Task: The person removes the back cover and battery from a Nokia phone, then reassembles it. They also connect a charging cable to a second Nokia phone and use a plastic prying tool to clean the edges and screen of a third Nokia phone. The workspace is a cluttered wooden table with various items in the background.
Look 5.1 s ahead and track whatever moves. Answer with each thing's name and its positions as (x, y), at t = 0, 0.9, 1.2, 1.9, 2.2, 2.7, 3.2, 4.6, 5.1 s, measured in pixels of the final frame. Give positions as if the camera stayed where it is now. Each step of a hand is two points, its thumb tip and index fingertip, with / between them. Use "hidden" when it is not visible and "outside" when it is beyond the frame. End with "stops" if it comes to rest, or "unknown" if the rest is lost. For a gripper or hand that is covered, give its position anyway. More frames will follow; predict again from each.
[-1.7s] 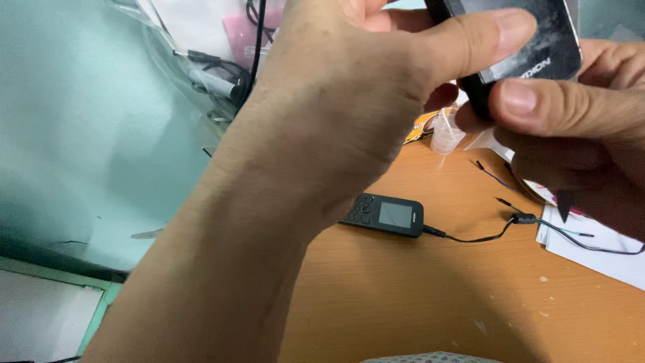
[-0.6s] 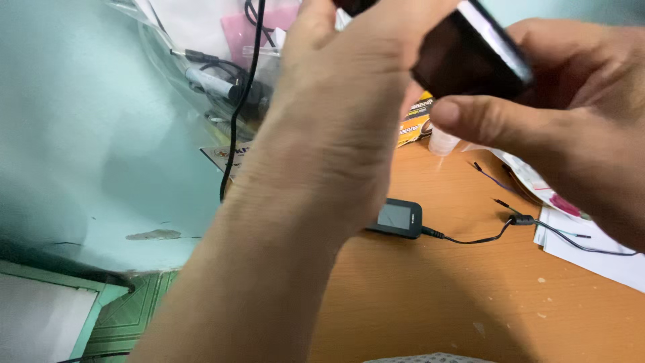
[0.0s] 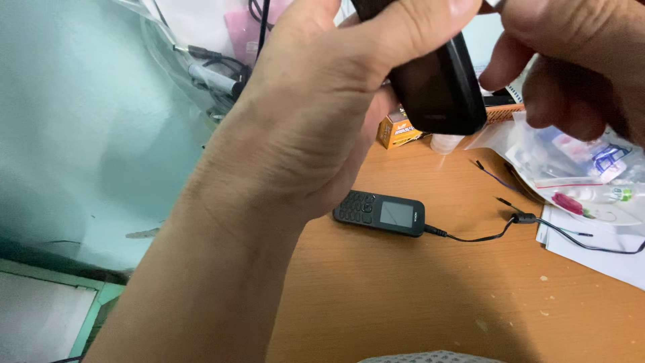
black Nokia phone with glossy front: (423, 55) (384, 124) (376, 164) (358, 192) (353, 195) (327, 213) (264, 204) (310, 194) (333, 189)
black phone back cover: hidden hidden hidden (377, 191) (375, 188) (367, 191) (356, 238) (344, 292) (344, 292)
black Nokia BL-5CB battery: hidden hidden hidden hidden hidden (331, 206) (264, 197) (312, 179) (334, 166)
thin flat gray prying tool: hidden (474, 149) (447, 184) (432, 196) (424, 192) (413, 179) hidden hidden (382, 172)
left hand: outside (422, 141)/(388, 79) (400, 182)/(376, 129) (376, 171)/(365, 164) (358, 176)/(352, 168) (324, 175)/(344, 177) (252, 152)/(276, 163) (283, 119)/(335, 150) (317, 122)/(352, 150)
right hand: (522, 8)/(501, 53) (441, 140)/(429, 127) (410, 177)/(412, 172) (403, 207)/(406, 221) (391, 203)/(394, 219) (392, 200)/(389, 210) (386, 242)/(383, 239) (325, 204)/(327, 190) (354, 201)/(364, 177)

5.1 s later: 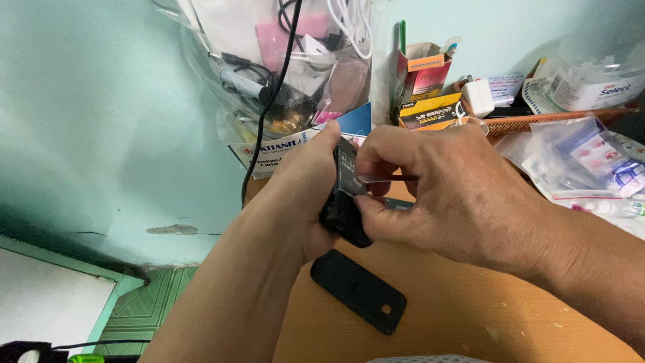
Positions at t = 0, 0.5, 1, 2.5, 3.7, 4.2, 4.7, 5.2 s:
black Nokia phone with glossy front: (345, 194) (351, 204) (356, 210) (384, 151) (369, 192) (368, 195) (362, 202) (356, 206)
black Nokia BL-5CB battery: (348, 171) (357, 177) (370, 189) (439, 165) (420, 174) (421, 169) (413, 175) (375, 205)
thin flat gray prying tool: (395, 178) (400, 202) (409, 205) (472, 216) (477, 231) (481, 228) (486, 212) (403, 222)
left hand: (331, 127)/(364, 156) (338, 138)/(367, 160) (359, 158)/(380, 174) (428, 171)/(437, 115) (332, 137)/(382, 162) (350, 136)/(383, 152) (325, 145)/(367, 163) (319, 148)/(358, 165)
right hand: (367, 206)/(378, 183) (378, 201)/(351, 154) (400, 201)/(366, 169) (432, 186)/(418, 203) (435, 203)/(423, 212) (444, 189)/(426, 208) (432, 179)/(426, 196) (390, 234)/(370, 194)

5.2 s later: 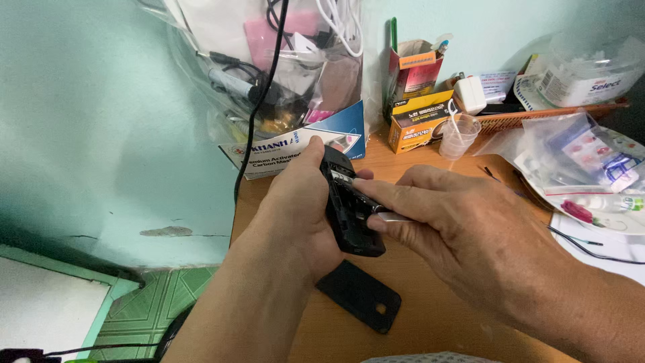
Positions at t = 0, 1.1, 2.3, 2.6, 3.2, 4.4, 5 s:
black Nokia phone with glossy front: (348, 202) (273, 221) (345, 173) (361, 152) (375, 135) (317, 160) (359, 170)
black phone back cover: (357, 294) (350, 287) (360, 172) (376, 152) (389, 135) (363, 292) (363, 292)
black Nokia BL-5CB battery: (367, 200) (278, 214) hidden hidden hidden (324, 148) (366, 143)
thin flat gray prying tool: (395, 217) (371, 272) (408, 174) (422, 138) (445, 128) hidden (423, 175)
left hand: (309, 143)/(348, 160) (250, 163)/(277, 181) (309, 92)/(355, 120) (316, 75)/(360, 68) (335, 52)/(392, 63) (284, 89)/(333, 101) (340, 77)/(377, 111)
right hand: (382, 229)/(361, 189) (373, 309)/(378, 275) (350, 207)/(384, 208) (374, 191)/(403, 164) (389, 176)/(417, 134) (391, 171)/(389, 160) (386, 184)/(370, 122)

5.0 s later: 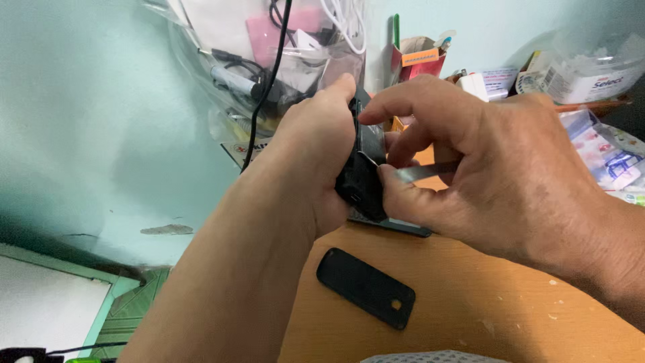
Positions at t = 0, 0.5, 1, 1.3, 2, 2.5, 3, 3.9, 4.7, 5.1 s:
black Nokia phone with glossy front: (363, 166) (367, 198) (367, 207) (366, 199) (346, 128) (355, 134) (379, 122) (385, 126) (383, 126) (380, 137)
black Nokia BL-5CB battery: (370, 139) (381, 161) (370, 177) (403, 146) (440, 88) (437, 99) (428, 111) (439, 123) (460, 136) (452, 126)
thin flat gray prying tool: (426, 171) (428, 174) (423, 184) (444, 184) (493, 184) (487, 186) (473, 227) (465, 225) (466, 225) (475, 207)
left hand: (345, 73)/(381, 108) (359, 134)/(388, 151) (361, 142)/(378, 162) (366, 121)/(396, 144) (366, 91)/(380, 85) (368, 79)/(395, 101) (447, 113)/(419, 119) (453, 140)/(427, 117) (440, 142)/(422, 119) (430, 120)/(417, 119)
right hand: (390, 180)/(374, 118) (415, 173)/(382, 143) (381, 194)/(374, 158) (410, 158)/(415, 173) (476, 87)/(462, 116) (468, 103)/(449, 131) (451, 142)/(437, 160) (440, 165)/(432, 183) (445, 165)/(436, 180) (449, 158)/(433, 165)

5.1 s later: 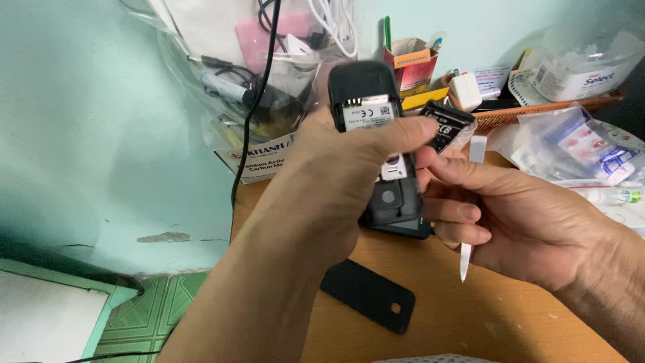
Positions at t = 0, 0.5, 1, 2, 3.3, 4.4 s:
black Nokia phone with glossy front: (373, 141) (386, 151) (387, 151) (385, 154) (381, 156) (366, 164)
black Nokia BL-5CB battery: (445, 127) (442, 137) (442, 136) (442, 134) (443, 135) (407, 148)
thin flat gray prying tool: (471, 207) (477, 214) (478, 210) (481, 208) (484, 200) (452, 148)
left hand: (423, 123)/(410, 122) (341, 115)/(396, 125) (351, 109)/(410, 120) (351, 117)/(412, 128) (347, 109)/(409, 130) (326, 111)/(372, 127)
right hand: (444, 158)/(428, 166) (448, 164)/(429, 159) (440, 181)/(431, 168) (450, 166)/(432, 170) (445, 159)/(425, 173) (430, 160)/(425, 146)

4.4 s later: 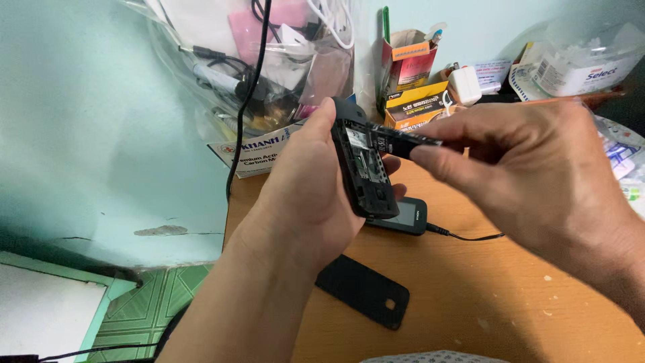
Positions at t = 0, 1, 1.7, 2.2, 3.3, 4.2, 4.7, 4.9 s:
black Nokia phone with glossy front: (363, 159) (358, 124) (372, 155) (386, 158) (304, 143) (309, 170) (321, 164) (326, 165)
black phone back cover: (361, 290) (361, 290) (361, 290) (361, 290) (352, 284) (375, 143) (378, 137) (382, 136)
black Nokia BL-5CB battery: (405, 143) (414, 116) (380, 145) (389, 151) (304, 138) (316, 171) (325, 162) (331, 161)
thin flat gray prying tool: (451, 144) (506, 160) (471, 134) (460, 142) (376, 264) (466, 175) (462, 195) (469, 180)
left hand: (323, 104)/(370, 121) (323, 59)/(387, 69) (373, 115)/(401, 120) (350, 87)/(410, 114) (322, 122)/(326, 103) (340, 139)/(332, 140) (361, 137)/(361, 128) (361, 136)/(368, 132)
right hand: (429, 156)/(424, 141) (451, 124)/(447, 163) (412, 174)/(428, 167) (405, 188)/(427, 168) (373, 291)/(369, 266) (417, 151)/(417, 159) (434, 134)/(428, 159) (436, 133)/(425, 152)

